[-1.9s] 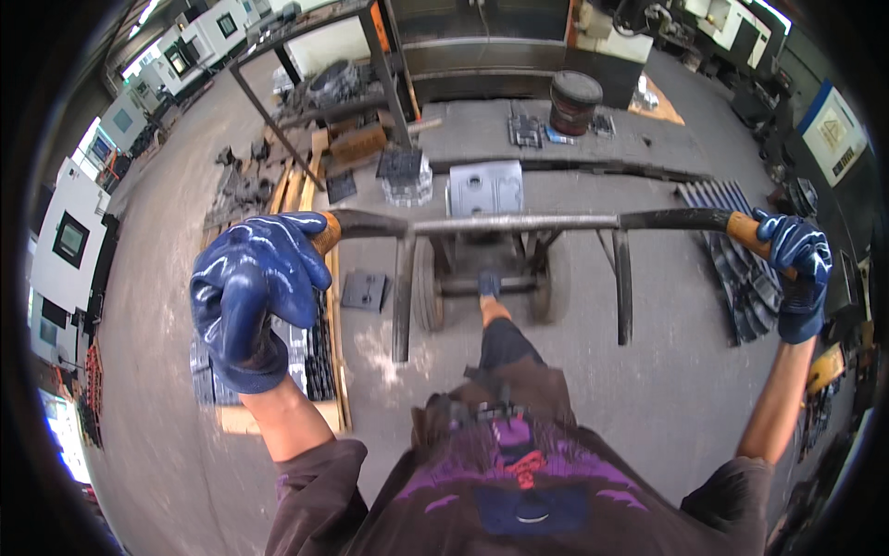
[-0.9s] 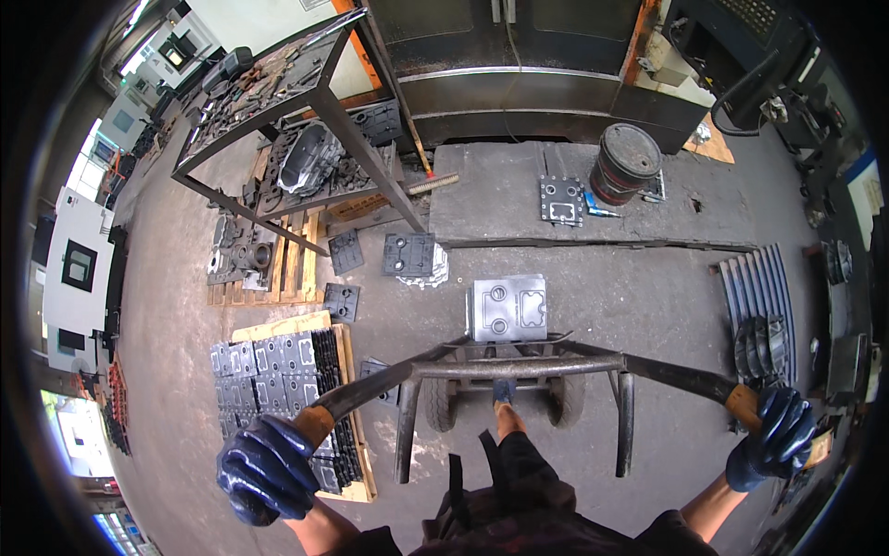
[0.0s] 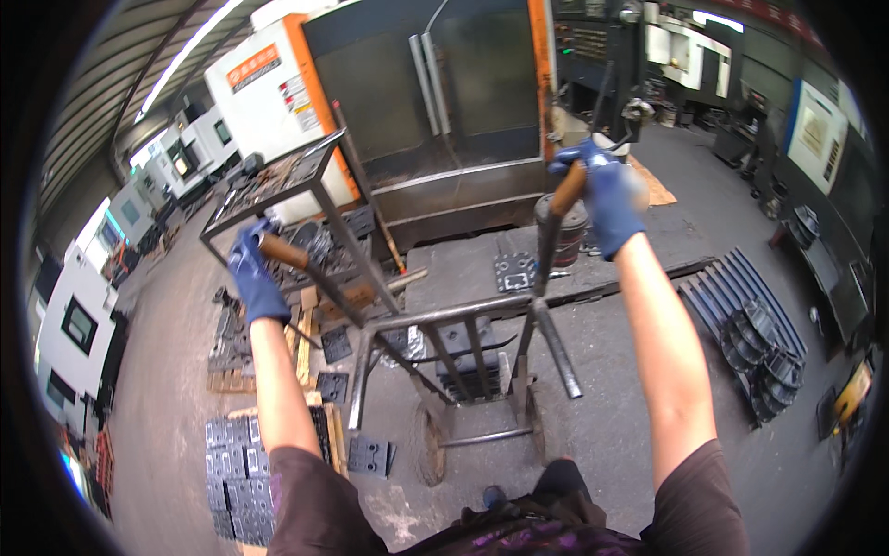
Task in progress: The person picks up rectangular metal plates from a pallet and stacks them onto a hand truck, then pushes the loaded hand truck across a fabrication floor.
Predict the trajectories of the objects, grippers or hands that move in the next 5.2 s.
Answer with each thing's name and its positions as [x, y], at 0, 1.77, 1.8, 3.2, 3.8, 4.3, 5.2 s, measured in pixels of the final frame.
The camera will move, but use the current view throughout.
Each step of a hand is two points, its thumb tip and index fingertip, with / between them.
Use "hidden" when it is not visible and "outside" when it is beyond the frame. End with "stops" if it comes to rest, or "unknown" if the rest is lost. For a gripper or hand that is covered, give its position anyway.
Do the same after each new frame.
two-wheeled steel hand truck: [465, 354] [443, 373] stops
long-handled broom with red tip: [368, 195] [368, 195] [368, 195] [393, 166] [475, 158] [595, 188] [730, 177]
left hand: [244, 233]/[261, 229] [471, 178]/[468, 188] [465, 185]/[461, 195] [428, 293]/[436, 297] [471, 307]/[476, 322] [563, 295]/[558, 302] [624, 281]/[622, 287]
right hand: [586, 143]/[566, 155] [463, 202]/[465, 204] [450, 198]/[452, 200] [381, 155]/[380, 158] [475, 139]/[478, 146] [582, 179]/[584, 181] [723, 168]/[723, 171]

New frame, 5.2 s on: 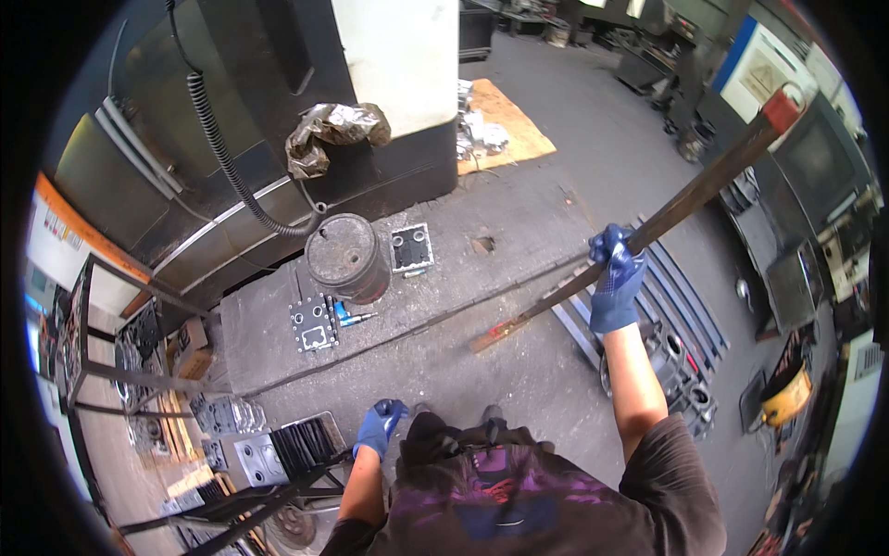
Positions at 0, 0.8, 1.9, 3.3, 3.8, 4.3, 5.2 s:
long-handled broom with red tip: [625, 250] [461, 115] [484, 208] stops
black metal cover plate: [143, 329] [143, 329] [143, 329] [143, 329] [143, 329] [138, 315] [202, 437]
left hand: [401, 406]/[403, 408] [374, 409]/[383, 408] [440, 484]/[445, 477] [255, 463]/[261, 461] [231, 457]/[237, 455] [230, 458]/[236, 456] [286, 476]/[300, 485]
right hand: [609, 232]/[608, 234] [444, 89]/[446, 97] [489, 211]/[485, 210] [184, 330]/[177, 321] [180, 329]/[175, 330] [135, 315]/[137, 317] [191, 424]/[196, 423]

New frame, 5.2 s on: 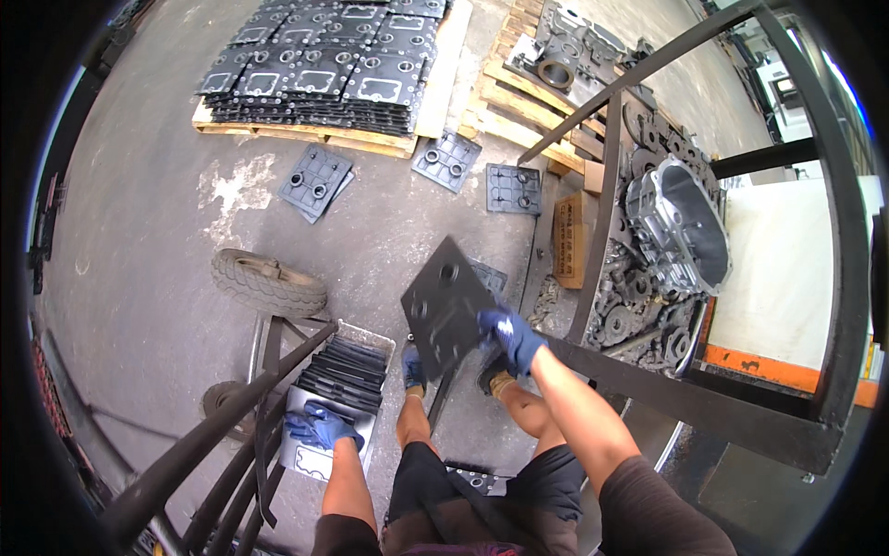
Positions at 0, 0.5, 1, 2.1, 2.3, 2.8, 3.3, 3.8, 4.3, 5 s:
black metal cover plate: [447, 306] [503, 234] [492, 241] [481, 246] stops
ribbed grey metal cover plate: [486, 281] [486, 281] [486, 281] [490, 241] [500, 212] [464, 213] stops
left hand: [306, 408]/[286, 415] [308, 416]/[289, 425] [307, 429]/[282, 433] [304, 423]/[282, 432] [303, 425]/[279, 430] [303, 421]/[281, 427] [312, 410]/[292, 418] [311, 490]/[309, 485] [322, 475]/[328, 472] [301, 467]/[309, 454]
right hand: [483, 314]/[482, 303] [523, 214]/[519, 218] [521, 224]/[524, 228] [497, 216]/[514, 185] [521, 196]/[552, 193] [490, 238]/[494, 235] [350, 408]/[351, 384] [337, 417]/[329, 390] [346, 420]/[339, 399] [321, 415]/[323, 381]

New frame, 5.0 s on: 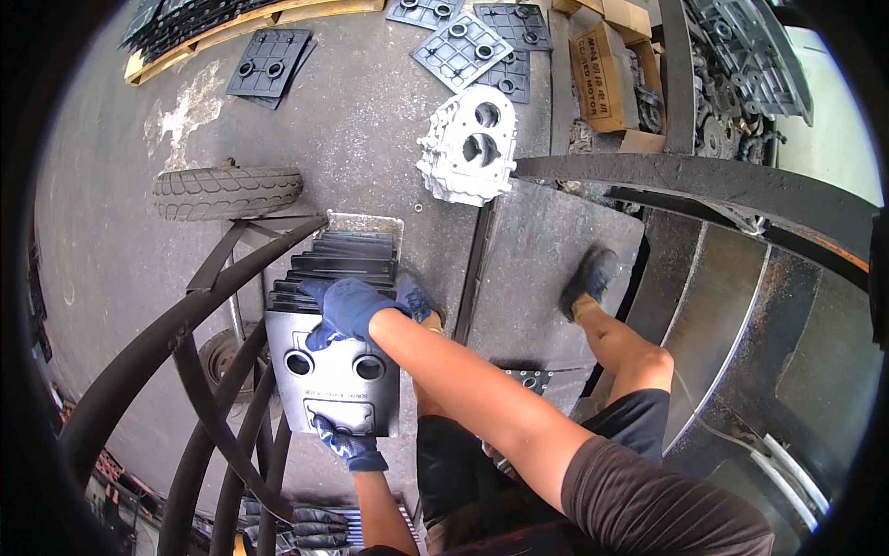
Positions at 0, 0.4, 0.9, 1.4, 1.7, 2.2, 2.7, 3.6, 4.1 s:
bunch of dark metal plates: [335, 368] [383, 369] [559, 258] [568, 237] [556, 236] stops
bunch of dark metal plates: hidden [344, 331] [344, 331] [344, 331] [344, 331] [339, 334] [357, 349] [480, 329] [579, 239]
left hand: [312, 419]/[320, 396] [341, 434]/[342, 417] [537, 256]/[500, 235] [532, 235]/[509, 222] [378, 378]/[369, 374] [325, 379]/[330, 367] [330, 381]/[333, 370] [421, 352]/[407, 339] [563, 225]/[521, 212]
right hand: [315, 341]/[310, 290] [395, 343]/[382, 288] [592, 251]/[587, 250] [598, 252]/[595, 240] [445, 277]/[439, 254] [319, 311]/[324, 269] [363, 329]/[365, 284] [523, 298]/[519, 280] [616, 242]/[601, 246]

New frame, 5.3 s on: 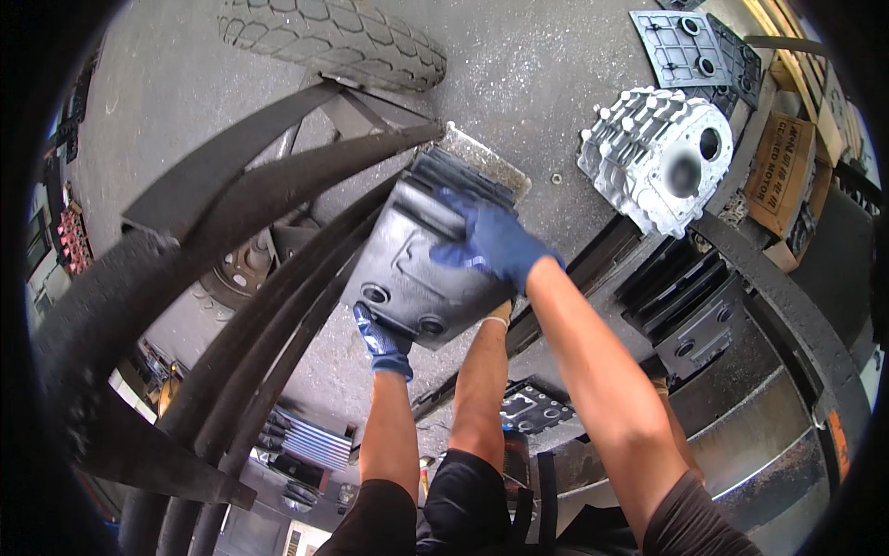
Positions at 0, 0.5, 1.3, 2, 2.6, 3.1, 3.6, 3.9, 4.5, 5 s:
bunch of dark metal plates: [424, 271] [421, 275] [406, 272] [688, 400] [710, 338] [715, 341] [714, 345] [727, 355] stops
left hand: [353, 303]/[380, 281] [356, 317]/[386, 296] [344, 312]/[363, 291] [725, 395]/[699, 346] [731, 323]/[701, 271] [445, 300]/[444, 292] [402, 306]/[407, 304] [389, 301]/[399, 304] [360, 282]/[381, 263] [366, 273]/[384, 262]
right hand: [435, 256]/[441, 191] [438, 252]/[438, 183] [422, 248]/[431, 190] [708, 412]/[709, 397] [719, 367]/[721, 352] [711, 355]/[746, 343] [719, 349]/[739, 331] [624, 286]/[640, 248] [443, 225]/[453, 183] [471, 254]/[486, 222]

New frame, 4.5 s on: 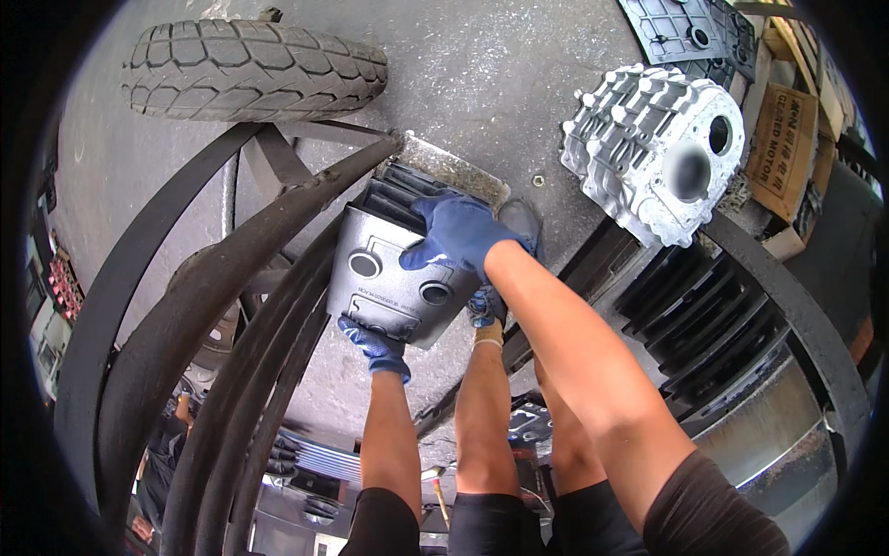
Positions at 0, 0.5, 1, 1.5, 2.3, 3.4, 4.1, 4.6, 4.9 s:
bunch of dark metal plates: [400, 278] [412, 289] [420, 290] [557, 267] [704, 196] [740, 210] [740, 210] hidden hidden
bunch of dark metal plates: hidden [391, 210] [391, 210] [391, 210] [391, 210] [414, 246] [705, 304] [696, 219] hidden
left hand: [334, 321]/[356, 294] [339, 311]/[358, 293] [332, 304]/[351, 285] [421, 329]/[454, 293] [543, 266]/[550, 255] [344, 282]/[370, 261] [517, 340]/[558, 298] [411, 550]/[396, 414] unknown
right hand: [410, 260]/[419, 205] [446, 288]/[462, 245] [452, 282]/[460, 245] [647, 214]/[635, 187] [752, 91]/[765, 54] [417, 217]/[431, 172] [793, 228]/[773, 168] [750, 167]/[751, 131] [766, 128]/[769, 88]

